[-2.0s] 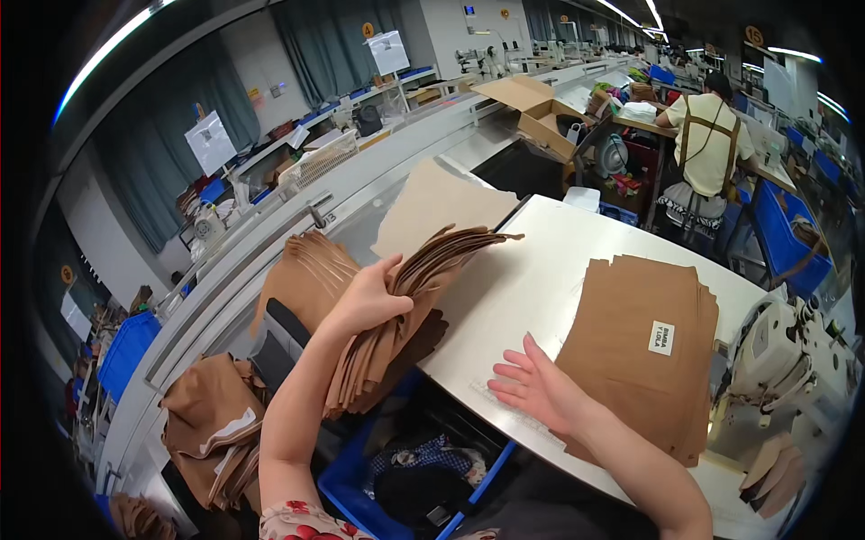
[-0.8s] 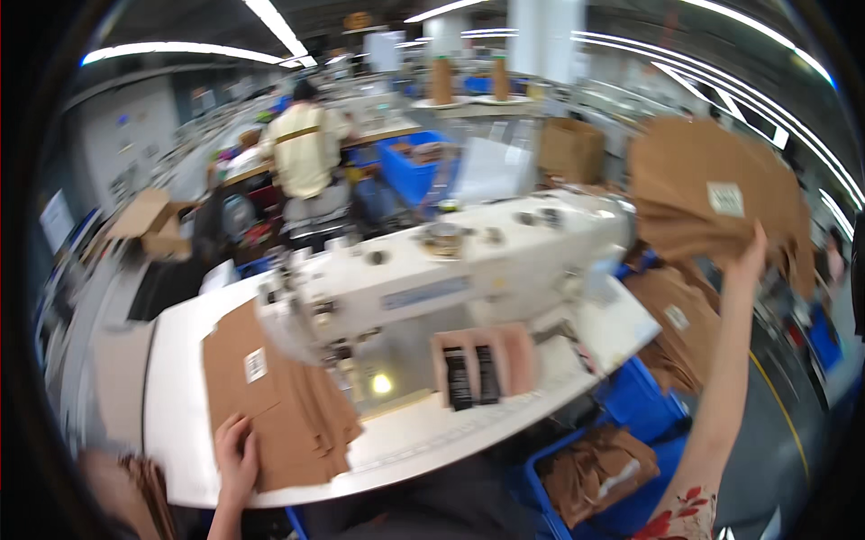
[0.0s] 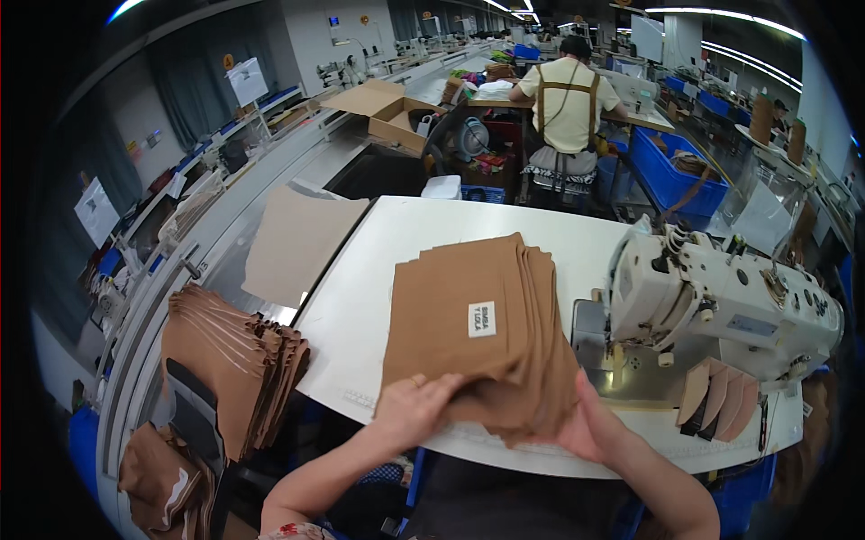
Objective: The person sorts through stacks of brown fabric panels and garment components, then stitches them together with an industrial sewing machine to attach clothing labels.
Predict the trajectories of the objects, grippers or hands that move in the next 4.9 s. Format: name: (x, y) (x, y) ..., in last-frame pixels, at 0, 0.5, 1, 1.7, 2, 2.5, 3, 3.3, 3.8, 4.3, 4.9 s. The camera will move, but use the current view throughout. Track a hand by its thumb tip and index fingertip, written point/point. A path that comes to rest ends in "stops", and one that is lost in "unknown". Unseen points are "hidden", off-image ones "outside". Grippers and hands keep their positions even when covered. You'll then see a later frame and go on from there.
stack of brown labelled fabric panels: (476, 335) (272, 202) (365, 272) (340, 276) stops
black and grey cloth: (196, 416) (196, 416) (196, 416) (176, 407) (104, 331) (219, 270) (132, 358) (147, 375) stops
brown fabric panel with white logo label: hidden hidden hidden hidden hidden hidden hidden hidden (329, 266) (327, 261) (425, 323)
left hand: (448, 403)/(461, 376) (288, 257)/(289, 223) (420, 306)/(405, 285) (213, 404)/(199, 393) (137, 338)/(128, 323) (172, 254)/(170, 246) (142, 371)/(143, 353) (175, 392)/(176, 387) (319, 306)/(320, 298) (214, 357)/(217, 345) (235, 368)/(228, 359)
right hand: (565, 389)/(535, 380) (275, 159)/(280, 151) (425, 234)/(436, 223) (426, 316)/(422, 309) (424, 329)/(419, 323) (422, 334)/(416, 329) (416, 302)/(410, 290) (418, 288)/(418, 272) (400, 255)/(415, 241) (386, 232)/(381, 228) (554, 310)/(549, 316)

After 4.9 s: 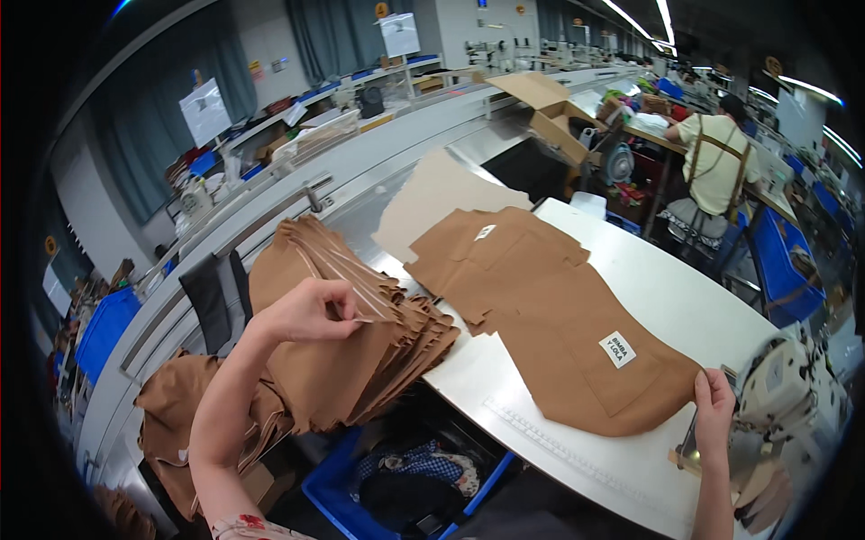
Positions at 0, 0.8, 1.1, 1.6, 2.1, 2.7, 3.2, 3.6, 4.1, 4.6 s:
brown fabric panel with white logo label: (595, 351) (717, 521) outside hidden hidden (676, 499) (668, 452) hidden hidden hidden
brown fabric panel with white stripe: (318, 354) outside outside hidden hidden (657, 527) (633, 491) (618, 445) (625, 456) (632, 455)
left hand: (359, 332)/(355, 320) (733, 470)/(720, 472) (783, 461)/(777, 452) unknown
right hand: (700, 374)/(692, 377) (749, 465)/(739, 454) (782, 472)/(778, 452) unknown

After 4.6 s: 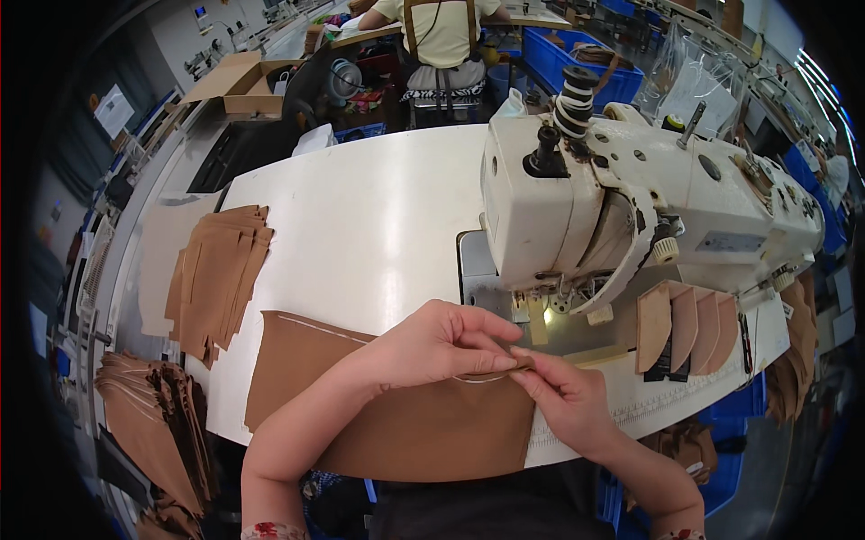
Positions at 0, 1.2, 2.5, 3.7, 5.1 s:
brown fabric panel with white stripe: (392, 405) (392, 408) (381, 401) (350, 372) (380, 373)
left hand: (503, 355)/(515, 337) (514, 371)/(528, 334) (496, 337)/(494, 301) (464, 293)/(463, 289) (499, 318)/(498, 309)
right hand: (517, 378)/(515, 350) (522, 367)/(519, 344) (518, 375)/(519, 341) (442, 378)/(427, 396) (517, 370)/(526, 348)

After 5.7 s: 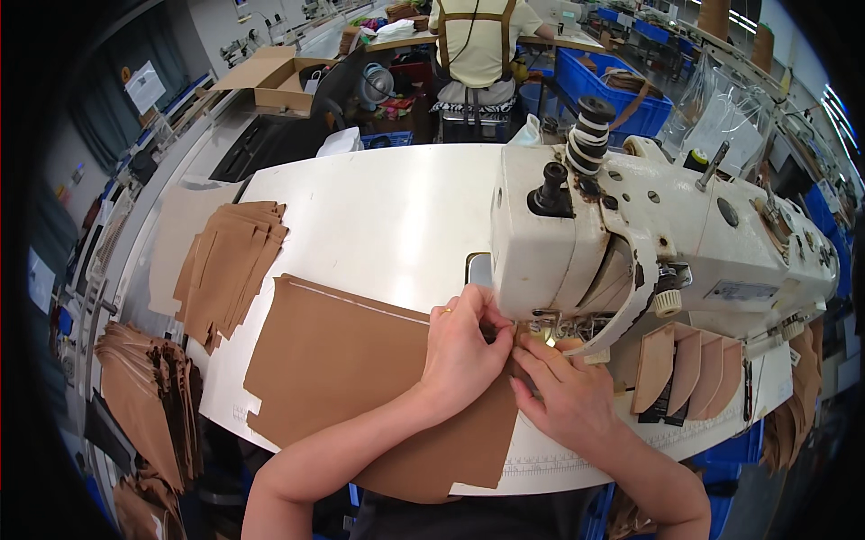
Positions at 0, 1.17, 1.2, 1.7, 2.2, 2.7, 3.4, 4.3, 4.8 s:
left hand: (506, 331)/(497, 315) (502, 327)/(491, 310) (501, 330)/(491, 314) (483, 408)/(501, 389) (473, 397)/(489, 384) (463, 392)/(469, 383) (472, 405)/(508, 385) (505, 394)/(516, 376) (503, 399)/(513, 380)
right hand: (524, 382)/(522, 355) (512, 441)/(516, 405) (509, 459)/(514, 419) (533, 445)/(534, 424) (526, 429)/(530, 404) (539, 412)/(523, 400) (531, 441)/(519, 416) (538, 411)/(517, 390) (542, 425)/(523, 408)

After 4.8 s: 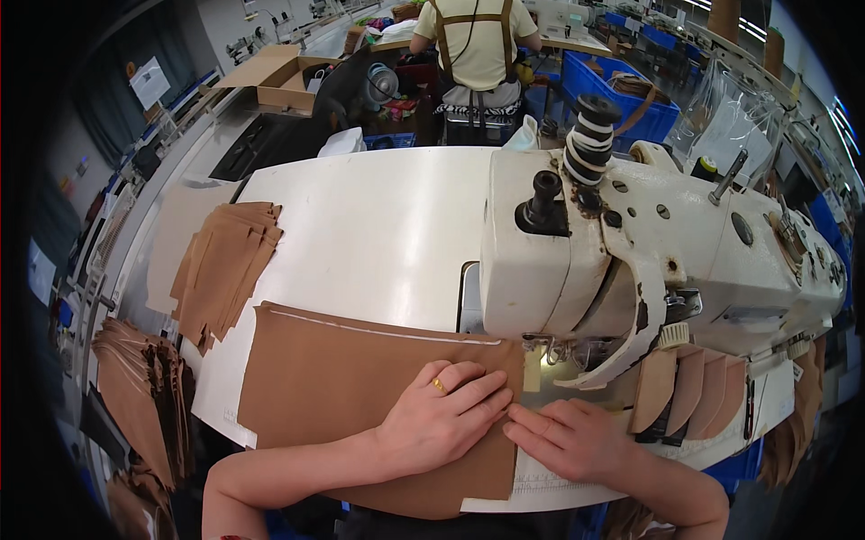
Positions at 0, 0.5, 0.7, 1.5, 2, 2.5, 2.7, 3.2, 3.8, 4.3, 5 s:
brown fabric panel with white stripe: (378, 402) (381, 393) (380, 389) (387, 374) (384, 378) stops
black printed care label: hidden hidden hidden (656, 406) (604, 480) (568, 464) (562, 496) hidden hidden hidden hidden
black printed care label: hidden hidden hidden (698, 407) (698, 407) (694, 411) (641, 474) (531, 458) (503, 450) (447, 433) (394, 447)
left hand: (495, 415)/(506, 396) (493, 392)/(504, 370) (493, 386)/(505, 366) (535, 446)/(557, 441) (610, 487)/(641, 459) (564, 464)/(577, 448) (569, 509)/(585, 503) (523, 451)/(540, 418) (498, 433)/(503, 422) (447, 412)/(451, 405) (389, 424)/(393, 417)
right hand: (535, 441)/(515, 424) (531, 414)/(522, 402) (528, 406)/(521, 393) (641, 445)/(657, 415) (633, 491)/(642, 478) (663, 453)/(676, 431) (635, 496)/(640, 489) (578, 473)/(592, 449) (534, 451)/(554, 407) (538, 449)/(545, 410) (534, 458)/(495, 439)

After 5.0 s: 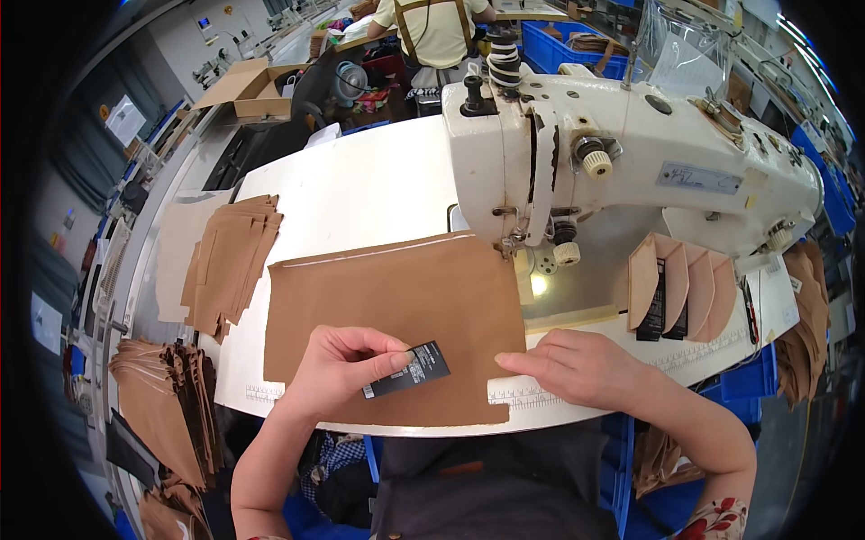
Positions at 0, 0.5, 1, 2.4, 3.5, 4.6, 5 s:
brown fabric panel with white stripe: (395, 327) (395, 328) (391, 327) (394, 341) stops
black printed care label: (407, 370) (407, 383) (403, 386) (477, 307) (481, 300) stops
left hand: (400, 356)/(404, 351) (405, 373)/(410, 364) (402, 374)/(406, 365) (483, 297)/(483, 296) (490, 290)/(488, 287) (444, 265)/(433, 255) (443, 260)/(432, 241)
right hand: (544, 375)/(501, 354) (537, 381)/(487, 360) (528, 365)/(501, 351) (529, 407)/(510, 381) (556, 335)/(539, 314) (540, 331)/(522, 319) (539, 333)/(520, 319)

